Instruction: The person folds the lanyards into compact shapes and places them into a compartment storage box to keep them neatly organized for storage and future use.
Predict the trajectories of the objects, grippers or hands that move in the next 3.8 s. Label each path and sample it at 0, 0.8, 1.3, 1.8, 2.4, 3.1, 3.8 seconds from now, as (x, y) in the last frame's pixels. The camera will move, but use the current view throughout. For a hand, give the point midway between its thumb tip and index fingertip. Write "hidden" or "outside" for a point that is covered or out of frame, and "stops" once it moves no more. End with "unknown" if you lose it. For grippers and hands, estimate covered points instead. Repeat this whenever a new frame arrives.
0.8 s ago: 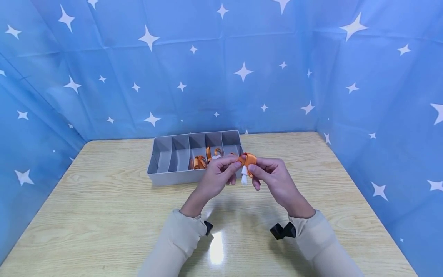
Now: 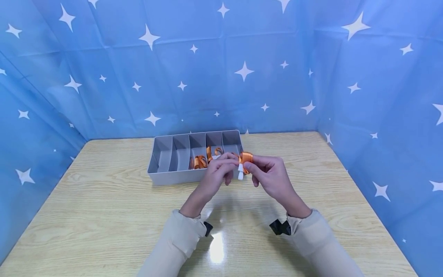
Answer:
orange lanyard with white clip: (245, 162) (240, 163) (239, 162) (235, 157) (211, 145) (179, 144) (178, 152)
left hand: (244, 167) (242, 172) (244, 165) (237, 158) (214, 147) (182, 146) (182, 152)
right hand: (249, 162) (242, 169) (245, 166) (249, 160) (248, 150) (245, 152) (243, 153)

